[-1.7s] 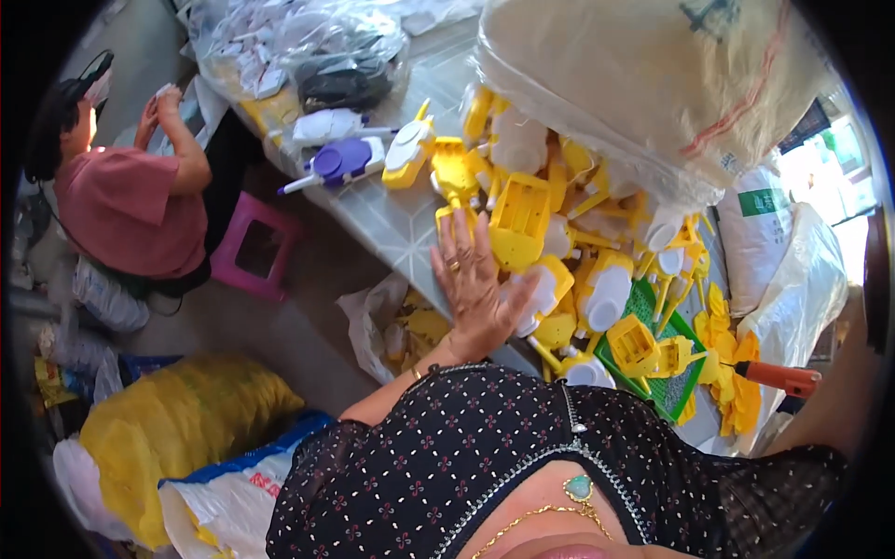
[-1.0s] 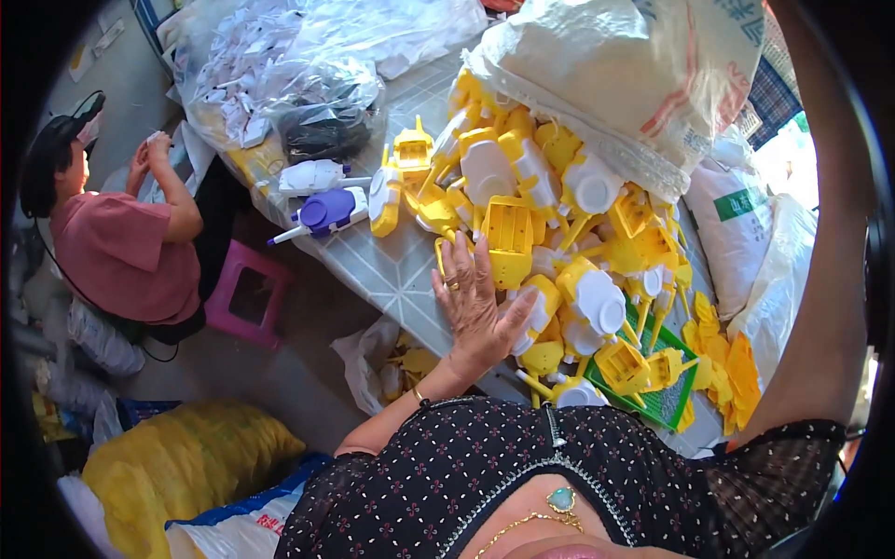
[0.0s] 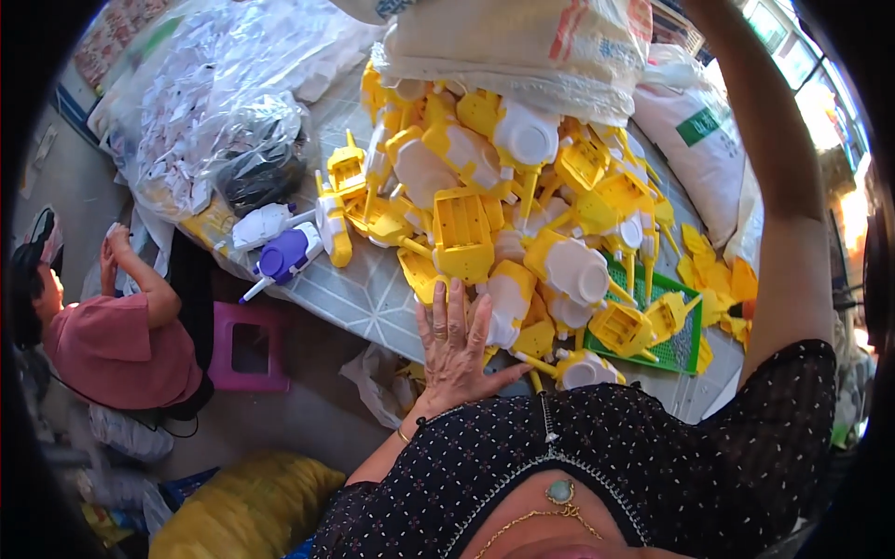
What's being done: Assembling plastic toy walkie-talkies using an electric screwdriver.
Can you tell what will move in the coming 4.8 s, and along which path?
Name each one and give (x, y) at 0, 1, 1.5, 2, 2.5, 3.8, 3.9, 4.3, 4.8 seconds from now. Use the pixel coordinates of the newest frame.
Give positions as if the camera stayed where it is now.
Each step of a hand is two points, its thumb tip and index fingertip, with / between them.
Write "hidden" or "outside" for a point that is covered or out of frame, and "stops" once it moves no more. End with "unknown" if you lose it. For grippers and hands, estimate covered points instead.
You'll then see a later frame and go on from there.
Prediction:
white woven sack: (510, 45) (488, 23) (465, 4) stops
yellow and white toy walkie-talkie: (620, 328) (620, 328) (622, 320) (688, 204) (684, 214) stops
yellow and white toy walkie-talkie: (667, 316) (667, 316) (667, 316) (667, 316) (663, 329) (715, 246) stops
yellow and white toy walkie-talkie: (587, 372) (587, 372) (587, 372) (597, 377) (574, 243) (585, 192) (589, 192) (577, 192) (577, 192)
yellow and white toy walkie-talkie: (569, 266) (569, 266) (569, 266) (569, 266) (569, 266) (569, 266) (569, 266) (593, 251) (613, 287)
left hand: (526, 369)/(487, 297) (532, 352)/(488, 278) (567, 412)/(591, 369) (577, 403)/(608, 364) (586, 293)/(575, 238) (615, 283)/(605, 239) (618, 287)/(609, 238) (593, 282)/(606, 243) (637, 318)/(635, 271)

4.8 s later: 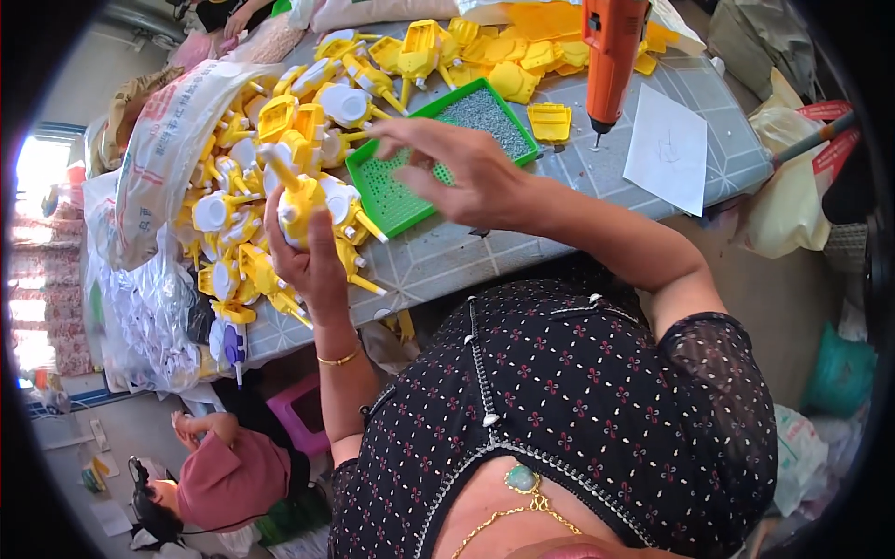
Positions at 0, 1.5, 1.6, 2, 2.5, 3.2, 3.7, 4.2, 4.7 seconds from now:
orange electric screwdriver: (613, 59) (613, 59) (613, 59) (613, 59) (613, 59) (613, 59) (613, 59) (613, 59) (487, 77)
yellow and white toy walkie-talkie: (301, 210) (454, 238) (452, 238) (455, 224) (440, 228) (427, 228) (465, 232) (462, 269) (434, 260)
yellow plastic battery cover: (550, 123) (472, 235) (475, 233) (482, 227) (472, 227) (448, 226) (484, 226) (483, 258) (450, 246)
left hand: (320, 211)/(285, 191) (407, 226)/(435, 198) (399, 226)/(433, 197) (406, 235)/(416, 198) (387, 246)/(403, 203) (405, 254)/(397, 209) (414, 282)/(366, 262) (490, 292)/(472, 253) (463, 273)/(438, 240)
right hand: (401, 171)/(379, 140) (498, 257)/(465, 210) (500, 256)/(470, 207) (496, 257)/(490, 207) (484, 257)/(481, 209) (469, 258)/(458, 213) (502, 250)/(479, 196) (608, 34)/(611, 11) (436, 59)/(443, 43)

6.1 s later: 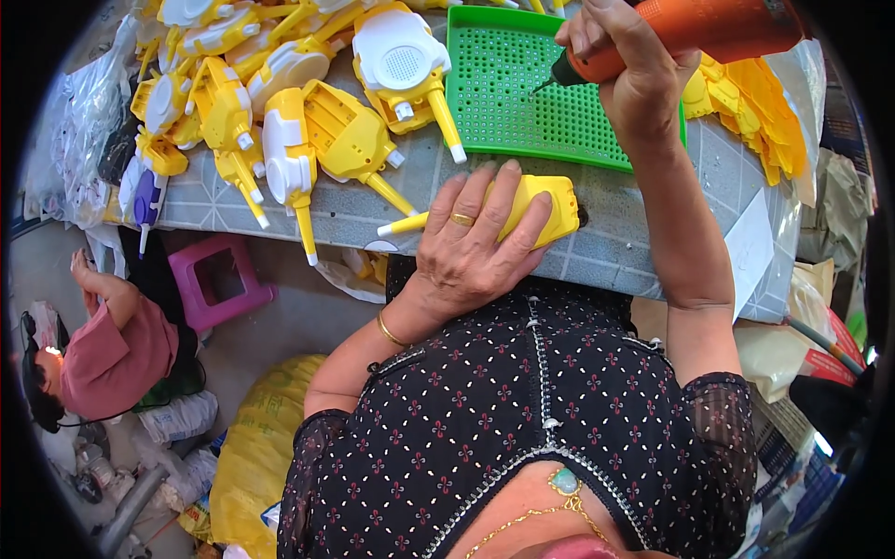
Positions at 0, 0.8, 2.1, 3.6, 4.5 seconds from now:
orange electric screwdriver: (685, 31) (803, 163) (831, 343) (813, 307) (783, 319)
left hand: (536, 236)/(548, 194) (543, 216)/(529, 164) (540, 190)/(528, 192) (553, 244)/(552, 198) (554, 241)/(551, 198)
right hand: (618, 6)/outside (832, 151)/(817, 101) (783, 142)/(753, 100) (772, 214)/(769, 199) (708, 168)/(708, 150)

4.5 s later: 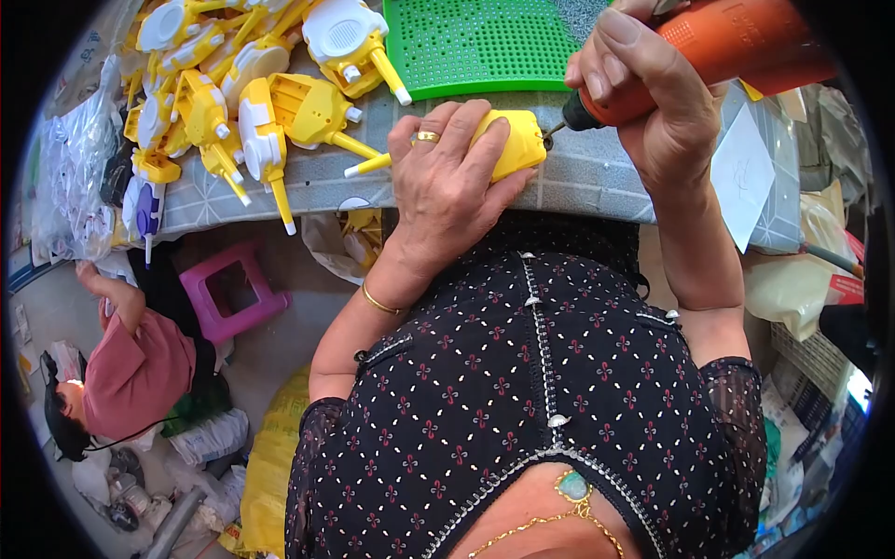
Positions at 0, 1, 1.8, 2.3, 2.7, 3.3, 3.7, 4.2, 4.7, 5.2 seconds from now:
orange electric screwdriver: (706, 49) (715, 64) (753, 34) (765, 24) stops
yellow and white toy walkie-talkie: (484, 147) (490, 142) (358, 269) hidden hidden hidden hidden hidden hidden hidden
yellow and white toy walkie-talkie: (345, 41) (345, 41) (345, 41) (345, 41) (346, 39) (423, 187) (451, 146) (459, 129) (480, 137) (475, 142)
yellow plastic battery cover: (513, 141) (521, 139) (386, 258) hidden hidden hidden hidden hidden hidden hidden
yellow plastic battery cover: hidden hidden hidden hidden hidden hidden hidden (711, 73) (533, 145) (511, 161)
left hand: (522, 174)/(504, 126) (520, 173)/(505, 124) (410, 289)/(374, 233) (358, 235)/(330, 211) (388, 249)/(367, 218) (462, 236)/(443, 122) (431, 129)/(481, 108) (447, 129)/(468, 82) (442, 143)/(468, 94) (457, 159)/(434, 88)
right hand: (603, 13)/(611, 8) (618, 95)/(633, 81) unknown

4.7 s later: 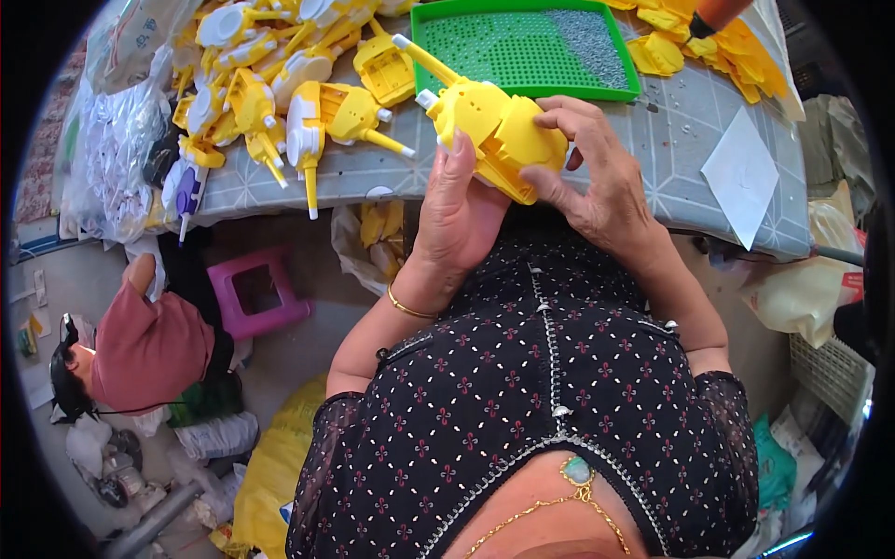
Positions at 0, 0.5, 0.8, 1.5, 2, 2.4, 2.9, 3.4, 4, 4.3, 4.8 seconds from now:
orange electric screwdriver: (722, 13) (722, 13) (722, 13) (722, 13) (722, 13) (729, 5) outside outside outside outside (641, 23)
yellow and white toy walkie-talkie: (489, 136) (485, 138) (486, 139) (498, 125) (476, 179) (478, 159) (483, 158) stops
yellow plastic battery cover: (530, 136) (510, 148) (512, 150) (530, 130) (505, 171) (505, 148) (502, 141) stops
left hand: (453, 131)/(477, 98) (464, 143)/(449, 92) (467, 147)/(447, 90) (458, 168)/(440, 137) (493, 210)/(498, 146) (498, 187)/(495, 123) (502, 179)/(488, 117) (504, 182)/(492, 118) (506, 179)/(491, 116) (505, 181)/(493, 117) (504, 172)/(494, 116)
right hand: (537, 161)/(550, 108) (526, 187)/(528, 127) (531, 196)/(521, 136) (552, 144)/(539, 112) (707, 101)/(734, 82) outside outside outside outside outside outside/(577, 20)

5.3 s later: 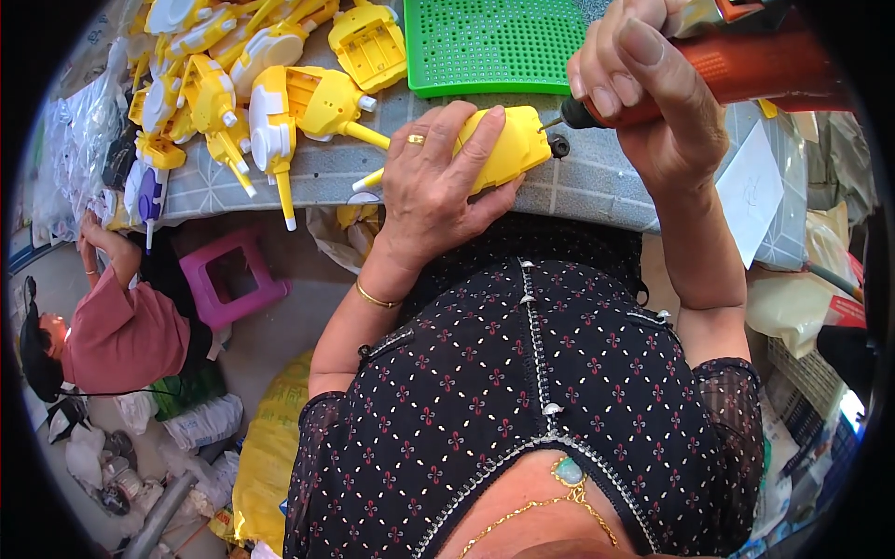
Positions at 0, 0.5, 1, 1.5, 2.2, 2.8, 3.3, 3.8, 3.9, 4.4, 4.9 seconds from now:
orange electric screwdriver: (727, 70) (717, 75) (683, 43) hidden hidden hidden hidden hidden hidden hidden hidden
yellow and white toy walkie-talkie: (489, 150) (488, 149) (484, 146) (384, 236) hidden hidden hidden hidden hidden hidden hidden
yellow and white toy walkie-talkie: (369, 46) (369, 46) (369, 46) (369, 46) (324, 32) (475, 176) (495, 185) (497, 197) (500, 205) (501, 209) (494, 166)
yellow plastic battery cover: (517, 141) (517, 141) (512, 140) (416, 226) hidden hidden hidden hidden hidden hidden hidden
yellow plastic battery cover: (683, 54) (683, 54) (683, 54) (683, 54) (683, 54) (684, 55) (703, 167) (526, 251) (525, 254) (523, 260) (532, 183)
left hand: (505, 178)/(504, 113) (504, 179)/(504, 115) (515, 180)/(513, 112) (430, 265)/(406, 195) (299, 222)/(348, 165) (406, 136)/(484, 103) (429, 145)/(512, 123) (446, 171)/(492, 134) (451, 172)/(497, 137) (449, 180)/(504, 146) (472, 218)/(445, 192)
right hand: (619, 12)/(626, 36) (612, 27)/(631, 58) (642, 146)/(627, 110) unknown

